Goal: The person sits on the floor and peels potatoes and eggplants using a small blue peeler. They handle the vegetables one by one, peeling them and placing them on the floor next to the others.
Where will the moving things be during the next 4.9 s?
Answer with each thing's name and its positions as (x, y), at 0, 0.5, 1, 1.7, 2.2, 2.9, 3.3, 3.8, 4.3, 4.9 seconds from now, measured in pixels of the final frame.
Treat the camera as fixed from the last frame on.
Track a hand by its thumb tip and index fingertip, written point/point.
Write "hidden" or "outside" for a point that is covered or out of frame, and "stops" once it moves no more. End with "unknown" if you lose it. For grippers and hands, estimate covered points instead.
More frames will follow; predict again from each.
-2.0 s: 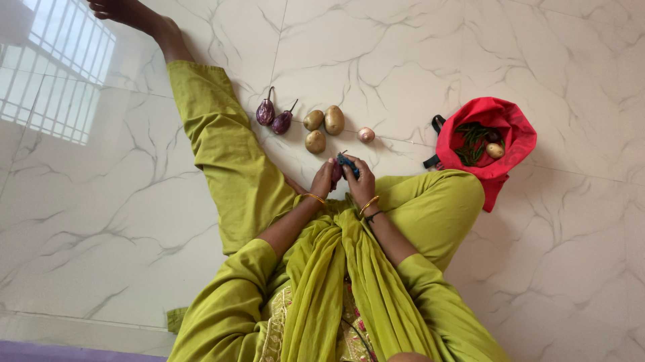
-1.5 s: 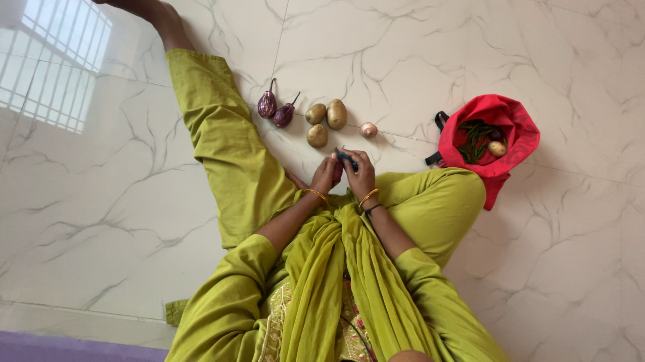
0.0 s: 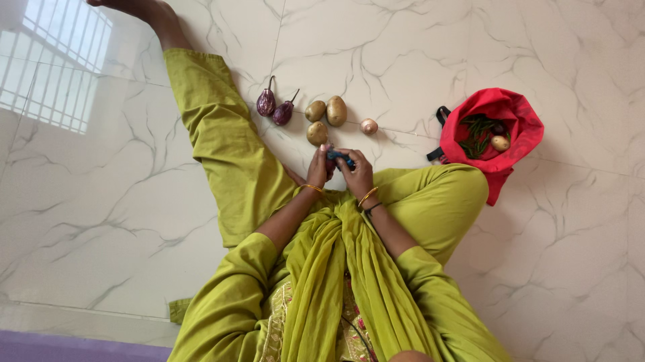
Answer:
small blue peeler: (341, 158) (342, 159) (348, 160) (347, 158) (339, 164) (346, 159) (335, 167) (334, 169) (343, 164) (346, 161)
small slender purple eggplant: (326, 157) (331, 161) (329, 158) (338, 168) (333, 172) (339, 171) (327, 169) (323, 164) (333, 166) (334, 162)
left hand: (321, 147)/(331, 149) (325, 150)/(330, 156) (333, 154)/(333, 155) (334, 154)/(342, 160) (325, 155)/(336, 169) (329, 155)/(345, 173) (317, 152)/(325, 157) (315, 150)/(320, 155) (320, 154)/(332, 158) (321, 155)/(338, 163)
right hand: (338, 159)/(338, 151) (340, 161)/(338, 151) (344, 159)/(343, 150) (346, 157)/(343, 147) (342, 167)/(337, 156) (347, 160)/(342, 147) (337, 172)/(331, 158) (334, 175)/(329, 161) (341, 167)/(340, 154) (346, 163)/(344, 151)

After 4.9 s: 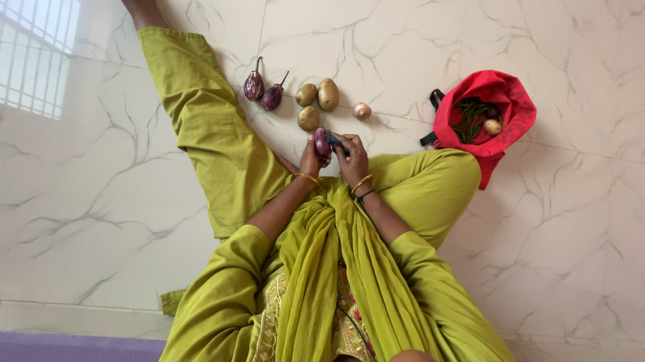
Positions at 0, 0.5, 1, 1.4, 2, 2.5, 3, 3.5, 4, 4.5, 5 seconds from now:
small blue peeler: (336, 143) (339, 142) (334, 143) (327, 146) (332, 150) (333, 150) (335, 150) (334, 151) (335, 150) (356, 143) (442, 132)
small slender purple eggplant: (321, 143) (331, 150) (328, 151) (310, 133) (280, 89) (295, 102) (290, 102) (290, 105) (285, 102) (284, 98) (288, 95)
left hand: (308, 135)/(326, 144) (323, 138)/(333, 147) (321, 140)/(330, 151) (301, 125)/(310, 124) (291, 103)/(285, 78) (291, 115)/(297, 93) (289, 111)/(292, 96) (298, 119)/(291, 97) (293, 115)/(286, 91) (298, 123)/(297, 94) (298, 126)/(299, 96)
right hand: (335, 144)/(333, 132) (340, 146)/(336, 132) (338, 148)/(331, 130) (327, 153)/(324, 140) (334, 155)/(329, 141) (333, 154)/(328, 142) (333, 155)/(330, 143) (334, 156)/(331, 144) (335, 155)/(333, 144) (355, 149)/(357, 127) (434, 129)/(436, 118)

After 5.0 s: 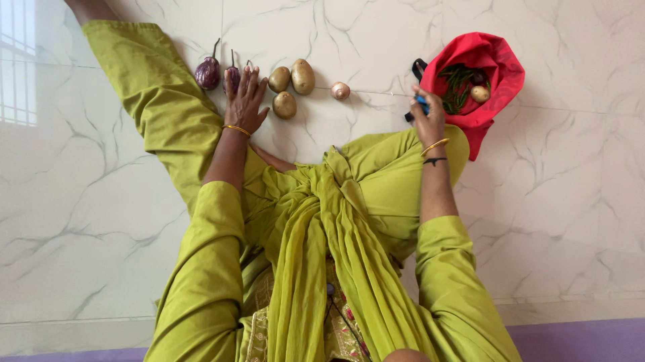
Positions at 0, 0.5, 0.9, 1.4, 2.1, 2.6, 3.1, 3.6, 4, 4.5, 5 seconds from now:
small blue peeler: (421, 104) hidden hidden hidden hidden hidden hidden hidden hidden (344, 117) (314, 126)
small dark round eggplant: (478, 78) (478, 78) hidden hidden hidden hidden hidden hidden (471, 80) (331, 117) (309, 135)
red cloth bag: (472, 83) (472, 83) (484, 68) (480, 61) (499, 70) (495, 68) (491, 58) (479, 65) (471, 67) stops
left hand: (268, 111)/(265, 77) (273, 113)/(276, 79) (269, 112)/(284, 87) (292, 120)/(310, 97) (293, 122)/(311, 102) (295, 120)/(313, 100) (297, 120)/(314, 100) (296, 121)/(314, 100) (296, 118)/(311, 96) (322, 111)/(322, 99) (300, 114)/(307, 111)
right hand: (413, 100)/(415, 88) (471, 90)/(476, 73) (474, 74)/(492, 53) (476, 49)/(485, 39) (523, 55)/(516, 61) (511, 53)/(507, 56) (482, 75)/(493, 56) (455, 91)/(464, 74) (461, 81)/(471, 80) (329, 112)/(330, 102) (319, 129)/(311, 115)

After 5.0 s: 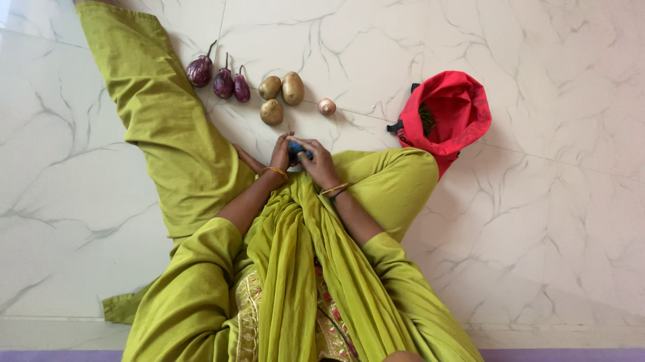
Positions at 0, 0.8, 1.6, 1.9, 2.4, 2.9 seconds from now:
small dark round eggplant: (292, 157) (294, 150) (288, 148) (293, 147) (288, 146) (287, 144)
left hand: (285, 135)/(292, 133) (284, 132)/(293, 151) (277, 132)/(288, 141) (284, 133)/(294, 142) (279, 131)/(290, 141) (279, 131)/(290, 136)

